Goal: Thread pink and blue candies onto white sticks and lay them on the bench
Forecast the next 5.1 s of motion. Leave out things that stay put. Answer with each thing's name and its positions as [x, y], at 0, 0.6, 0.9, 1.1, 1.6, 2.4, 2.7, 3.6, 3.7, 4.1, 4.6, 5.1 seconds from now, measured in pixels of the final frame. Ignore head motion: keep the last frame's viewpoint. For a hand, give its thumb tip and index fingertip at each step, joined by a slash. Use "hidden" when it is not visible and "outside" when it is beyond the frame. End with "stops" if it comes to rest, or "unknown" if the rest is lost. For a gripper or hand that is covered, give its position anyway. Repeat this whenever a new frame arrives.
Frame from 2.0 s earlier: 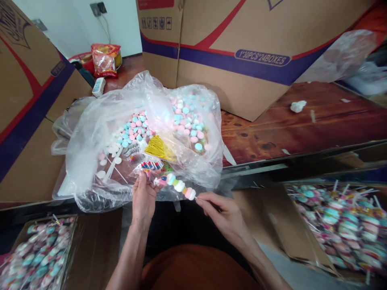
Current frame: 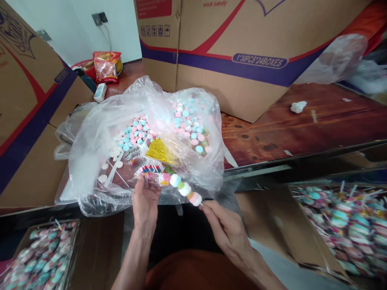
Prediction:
candy skewer on white stick: [184, 189] [176, 192] [173, 190] [173, 192] [173, 189] [165, 172] [164, 181] [159, 180] [160, 180] [154, 174] [143, 173] [112, 176]
clear printed candy wrapper: [156, 178] [160, 182] [157, 179] [155, 177] [156, 175] [161, 166] [159, 177] [156, 176] [157, 176] [152, 171] [141, 170] [111, 172]
left hand: [143, 173]/[146, 175] [146, 174]/[150, 176] [155, 175]/[158, 175] [156, 175]/[159, 174] [162, 176]/[163, 175] [173, 178]/[176, 179] [159, 172]/[160, 170] [155, 171]/[158, 172] [159, 173]/[163, 175] [163, 180]/[167, 179] [157, 186]/[160, 182] [121, 190]/[126, 200]
right hand: [205, 208]/[200, 215] [195, 206]/[190, 216] [191, 204]/[191, 217] [188, 207]/[194, 226] [191, 201]/[189, 211] [180, 192]/[180, 204] [179, 197]/[182, 211] [176, 206]/[182, 224] [175, 205]/[181, 222] [174, 202]/[175, 216] [158, 188]/[161, 199] [155, 169]/[155, 179]

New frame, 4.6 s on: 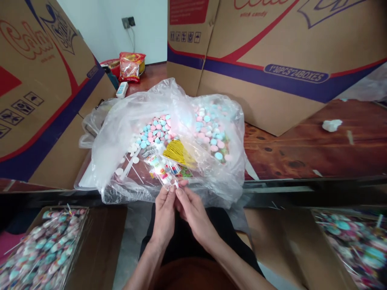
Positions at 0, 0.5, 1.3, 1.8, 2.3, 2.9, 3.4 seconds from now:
candy skewer on white stick: [162, 172] [133, 170] [156, 169] [155, 169] [155, 163] [165, 165] [176, 169]
clear printed candy wrapper: [160, 168] [132, 166] [155, 165] [155, 165] [154, 160] [165, 162] [176, 165]
gold twist tie: hidden hidden hidden hidden [178, 148] [166, 181] [164, 183]
left hand: [175, 186]/[177, 183] [141, 185]/[143, 195] [157, 182]/[156, 189] [156, 181]/[153, 183] [157, 180]/[153, 182] [168, 183]/[163, 181] [171, 182]/[170, 189]
right hand: [176, 189]/[177, 200] [173, 169]/[173, 179] [184, 157]/[182, 157] [187, 153]/[184, 158] [181, 149]/[180, 151] [169, 178]/[171, 182] [177, 187]/[178, 194]

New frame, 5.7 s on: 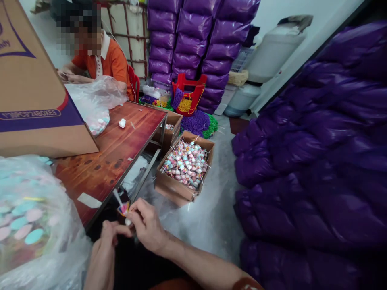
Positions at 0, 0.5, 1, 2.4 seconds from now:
candy skewer on white stick: [125, 212] [142, 190] hidden hidden
clear printed candy wrapper: [124, 209] [140, 188] hidden hidden
gold twist tie: [127, 207] [155, 200] hidden hidden
left hand: [107, 220]/[117, 215] [157, 204]/[156, 204] [145, 223]/[143, 222] outside
right hand: [129, 214]/[129, 221] [160, 202]/[161, 213] [186, 175]/[185, 180] unknown

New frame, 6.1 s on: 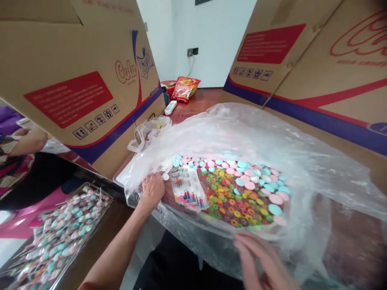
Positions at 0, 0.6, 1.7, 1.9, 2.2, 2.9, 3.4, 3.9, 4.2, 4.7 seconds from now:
large clear plastic bag of candies: [236, 184] [236, 190] [215, 181] [215, 181] [215, 181] [204, 176] [209, 172] [210, 174] [210, 171] [216, 174]
stack of printed wrappers: [187, 188] [187, 188] [187, 188] [187, 188] [187, 188] [187, 188] [187, 188] [197, 181] [198, 189] [186, 190]
small bunch of white sticks: hidden hidden [164, 167] [185, 171] [236, 180] [241, 218] [265, 247] [258, 246] [259, 226] [282, 246]
left hand: [158, 179]/[158, 180] [160, 176]/[161, 175] [164, 179]/[163, 174] [181, 189]/[180, 177] [203, 213]/[212, 201] [194, 198]/[192, 202] [199, 202]/[202, 206] [191, 183]/[201, 171] [199, 187]/[198, 181] [191, 177]/[183, 181]
right hand: [242, 252]/[239, 242] [187, 226]/[178, 225] [178, 185]/[186, 176] [180, 182]/[177, 182] [224, 183]/[216, 191] [257, 218]/[247, 218] [260, 250]/[257, 242] [266, 257]/[256, 236] [273, 229]/[261, 230] [281, 235]/[274, 244]

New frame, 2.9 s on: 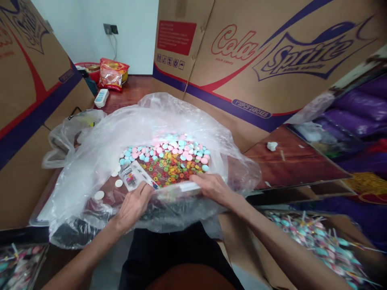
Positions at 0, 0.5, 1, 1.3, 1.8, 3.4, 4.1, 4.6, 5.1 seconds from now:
large clear plastic bag of candies: [154, 168] [157, 163] [160, 162] [159, 160] [163, 161] [165, 163] [172, 164] stops
stack of printed wrappers: [137, 176] [137, 176] [152, 171] [155, 177] [144, 183] [145, 190] [136, 181] [140, 189] [136, 183]
small bunch of white sticks: [190, 186] [206, 200] [203, 199] [200, 186] [214, 193] [193, 153] [155, 184] [161, 175] [147, 174]
left hand: [153, 190]/[152, 195] [158, 193]/[161, 194] [147, 177]/[152, 161] [154, 177]/[152, 172] [145, 172]/[138, 179] [155, 173]/[159, 172] [155, 183]/[159, 180] [143, 185]/[153, 181] [64, 207]/[70, 200]
right hand: [198, 181]/[193, 184] [204, 204]/[202, 199] [208, 204]/[200, 193] [208, 184]/[202, 188] [212, 186]/[210, 195] [197, 155]/[191, 155] [160, 187]/[160, 187] [160, 183]/[160, 176] [151, 178]/[154, 177]

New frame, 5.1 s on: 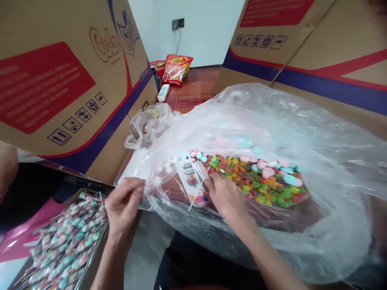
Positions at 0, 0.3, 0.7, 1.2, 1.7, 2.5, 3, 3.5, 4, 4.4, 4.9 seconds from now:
small bunch of white sticks: [203, 175] [203, 178] [207, 183] [209, 184] [211, 184] hidden hidden hidden hidden hidden hidden
thick bundle of white sticks: hidden hidden [135, 153] [119, 175] [203, 171] [216, 177] [205, 182] [211, 184] stops
single white stick: hidden hidden hidden hidden hidden hidden hidden [267, 219] [315, 233] [315, 237] [310, 231]
pink round candy: hidden hidden hidden hidden hidden hidden hidden hidden [282, 170] [267, 161] [272, 174]
left hand: [140, 183]/[144, 180] [133, 168]/[132, 168] [134, 163]/[133, 165] [128, 194]/[123, 205] [197, 182]/[196, 177] [205, 199]/[216, 185] [188, 192]/[198, 184] [263, 176]/[286, 181] [275, 171]/[281, 165] [270, 170]/[278, 174] [270, 176]/[280, 170]
right hand: [207, 180]/[210, 180] [212, 187]/[212, 186] [219, 189]/[216, 187] [226, 190]/[221, 187] [217, 191]/[215, 188] [216, 184]/[220, 186] [211, 183]/[207, 183] [258, 197]/[258, 205] [309, 212]/[300, 221] [308, 216]/[299, 225] [308, 216]/[291, 221]

